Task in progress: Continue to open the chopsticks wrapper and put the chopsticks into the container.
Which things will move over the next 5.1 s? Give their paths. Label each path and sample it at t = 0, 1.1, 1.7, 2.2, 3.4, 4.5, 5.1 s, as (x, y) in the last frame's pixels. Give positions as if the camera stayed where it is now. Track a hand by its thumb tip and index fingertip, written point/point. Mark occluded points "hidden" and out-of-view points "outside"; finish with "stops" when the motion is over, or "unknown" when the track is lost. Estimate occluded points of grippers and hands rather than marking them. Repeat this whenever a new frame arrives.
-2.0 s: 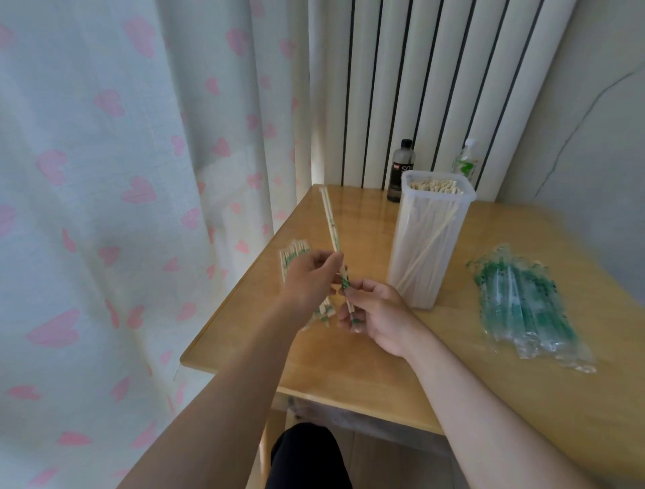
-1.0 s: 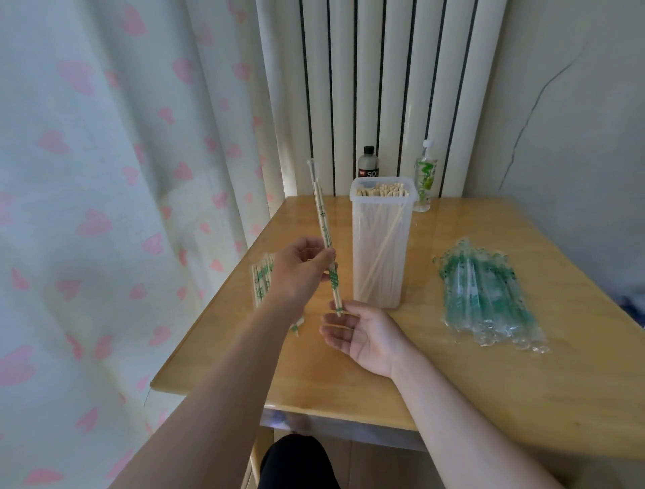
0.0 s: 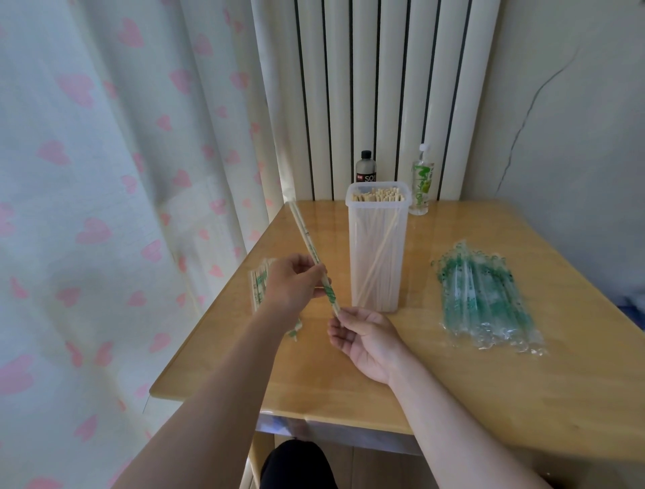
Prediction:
wooden chopsticks pair: (316, 262) (326, 278) (312, 277) (326, 277) (459, 251) (371, 199) (363, 220)
clear green-printed chopstick wrapper: (314, 258) (319, 260) (296, 256) (303, 258) (313, 234) (333, 182) (334, 179)
left hand: (320, 268)/(320, 272) (326, 275)/(323, 279) (298, 256)/(295, 261) (322, 265)/(320, 264) (323, 231)/(325, 235) (338, 198)/(340, 214) (345, 189)/(344, 209)
right hand: (333, 318)/(330, 314) (335, 318)/(333, 313) (338, 318)/(332, 314) (366, 311)/(359, 309) (509, 251)/(506, 254) (364, 182)/(367, 174) (364, 173)/(371, 199)

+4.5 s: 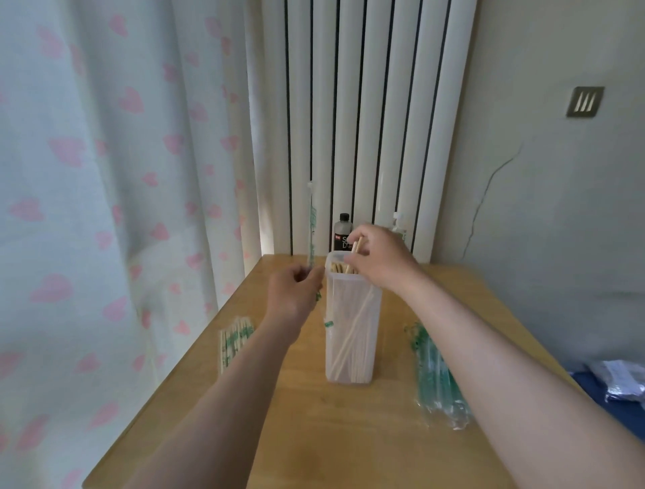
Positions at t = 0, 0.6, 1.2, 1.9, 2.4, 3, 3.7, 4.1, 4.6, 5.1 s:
wooden chopsticks pair: (349, 270) (341, 289) hidden hidden hidden hidden hidden hidden hidden hidden
clear green-printed chopstick wrapper: (313, 252) (315, 250) (441, 268) (460, 312) (442, 352) (444, 369) hidden hidden hidden hidden
wooden chopsticks pair: hidden hidden hidden hidden hidden hidden hidden hidden (255, 363) (270, 353)
clear green-printed chopstick wrapper: hidden hidden hidden hidden hidden hidden hidden hidden (255, 363) (270, 353)
left hand: (318, 267)/(319, 282) (324, 259)/(323, 279) (435, 277)/(429, 283) (452, 275)/(454, 280) (444, 314)/(439, 319) (454, 322)/(446, 327) (398, 343)/(395, 349) (256, 371)/(261, 370) (229, 376)/(233, 375) (229, 377)/(231, 380)
right hand: (343, 253)/(346, 246) (343, 246)/(349, 269) (448, 237)/(446, 248) (504, 324)/(501, 331) (499, 363)/(517, 378) (499, 361)/(517, 379) (420, 340)/(423, 360) (308, 372)/(304, 383) (266, 382)/(279, 386) (277, 385)/(279, 370)

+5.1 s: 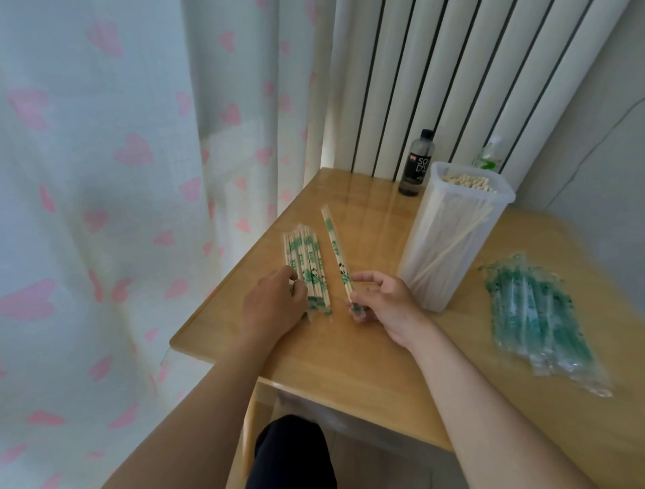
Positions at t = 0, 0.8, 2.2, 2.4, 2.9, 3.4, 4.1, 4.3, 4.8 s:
wooden chopsticks pair: (342, 263) (366, 248) (388, 252) (414, 257) (480, 265) (516, 263) (542, 130) (478, 176) (440, 212)
clear green-printed chopstick wrapper: (342, 263) (366, 248) (358, 217) (353, 214) (381, 232) (391, 193) (402, 178) (396, 191) (387, 206)
left hand: (298, 279)/(299, 281) (377, 269)/(382, 278) (369, 214)/(371, 222) (370, 212)/(370, 222) (397, 228)/(396, 237) (416, 200)/(416, 213) (421, 187)/(420, 202) (414, 198)/(413, 212) (404, 211)/(403, 224)
right hand: (347, 296)/(349, 282) (369, 307)/(387, 297) (433, 308)/(429, 305) (470, 298)/(465, 291) (544, 282)/(535, 281) (592, 256)/(580, 260) (630, 79)/(613, 97) (515, 130)/(511, 143) (453, 168)/(475, 194)

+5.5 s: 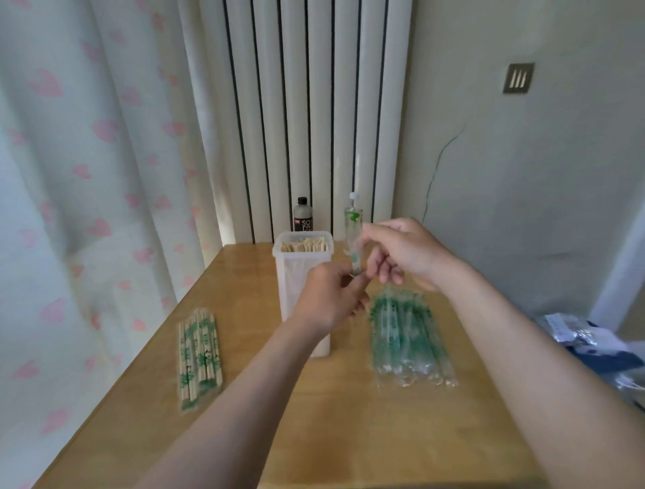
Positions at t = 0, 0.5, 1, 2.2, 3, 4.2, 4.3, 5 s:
clear green-printed chopstick wrapper: (357, 267) (402, 317) (401, 335) hidden hidden hidden hidden hidden
wooden chopsticks pair: hidden hidden hidden hidden (203, 349) (275, 301) (291, 297) (357, 304)
clear green-printed chopstick wrapper: hidden hidden hidden hidden (203, 349) (273, 300) (288, 297) (353, 307)
left hand: (368, 271)/(369, 288) (404, 287)/(408, 292) (405, 304)/(405, 297) (295, 327)/(300, 330) (176, 366)/(177, 363) (266, 321)/(260, 296) (279, 315)/(272, 294) (360, 307)/(353, 326)
right hand: (363, 226)/(356, 248) (448, 301)/(440, 314) (450, 323)/(461, 339) (311, 297)/(316, 318) (210, 380)/(222, 387) (315, 304)/(301, 309) (340, 302)/(328, 304) (377, 289)/(373, 291)

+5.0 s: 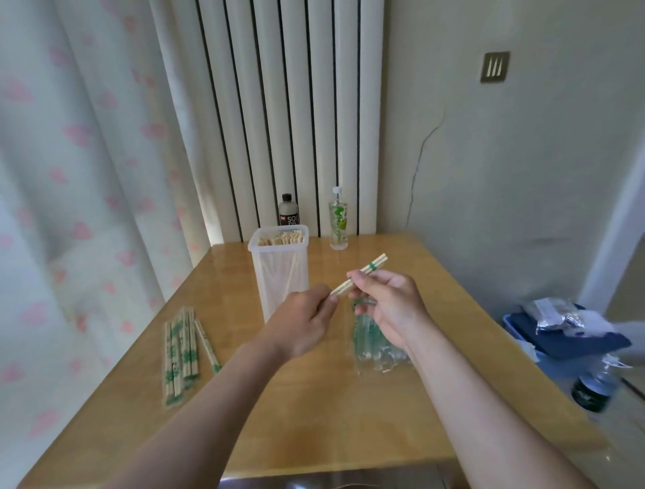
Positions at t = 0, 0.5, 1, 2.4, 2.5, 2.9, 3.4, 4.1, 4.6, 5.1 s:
wooden chopsticks pair: (333, 293) (351, 295) (362, 298) (328, 200) (313, 200) (276, 237) (264, 266) hidden hidden hidden
clear green-printed chopstick wrapper: (329, 296) (334, 304) (343, 304) (240, 236) (237, 234) (229, 252) (244, 257) (355, 282) (376, 317) (377, 319)
left hand: (334, 295)/(329, 314) (333, 304)/(326, 323) (353, 299)/(346, 311) (232, 232)/(243, 253) (229, 233)/(241, 252) (224, 252)/(233, 271) (236, 261)/(248, 277) (352, 284)/(357, 284) (375, 294)/(374, 296) (375, 293)/(371, 299)
right hand: (350, 277)/(347, 280) (364, 283)/(360, 286) (403, 279)/(393, 280) (370, 165)/(361, 176) (345, 161)/(339, 174) (274, 209)/(272, 207) (259, 224)/(280, 251) (408, 240)/(401, 246) (433, 316)/(428, 315) (440, 322)/(427, 316)

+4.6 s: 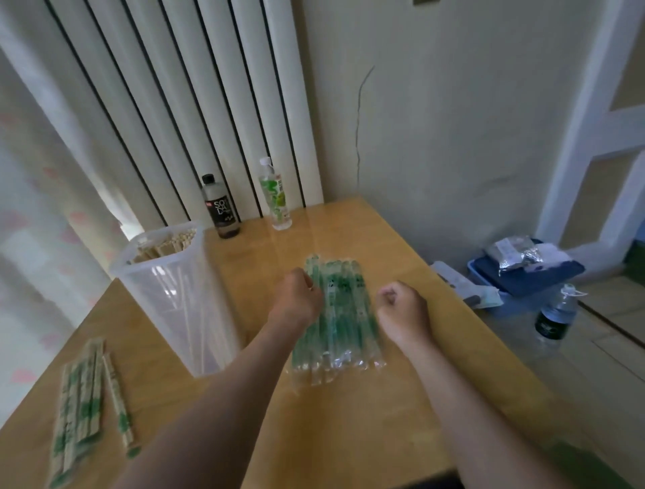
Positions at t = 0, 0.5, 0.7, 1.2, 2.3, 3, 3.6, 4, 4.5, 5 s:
chopsticks pair in green-printed wrapper: (118, 402) (118, 402) (118, 402) (118, 402) (127, 370) (86, 368) (115, 340) (121, 335) (138, 337) (152, 343)
left hand: (312, 286)/(311, 288) (309, 286)/(306, 295) (289, 296)/(292, 301) (142, 380)/(146, 386) (49, 443)/(56, 448) (86, 377)/(87, 405) (111, 344)/(116, 365) (106, 337)/(114, 353) (124, 336)/(129, 353) (140, 339)/(135, 362)
right hand: (383, 298)/(376, 298) (390, 304)/(375, 300) (374, 295)/(354, 292) (153, 360)/(137, 389) (152, 402)/(144, 417) (152, 388)/(148, 385) (170, 389)/(177, 397) stops

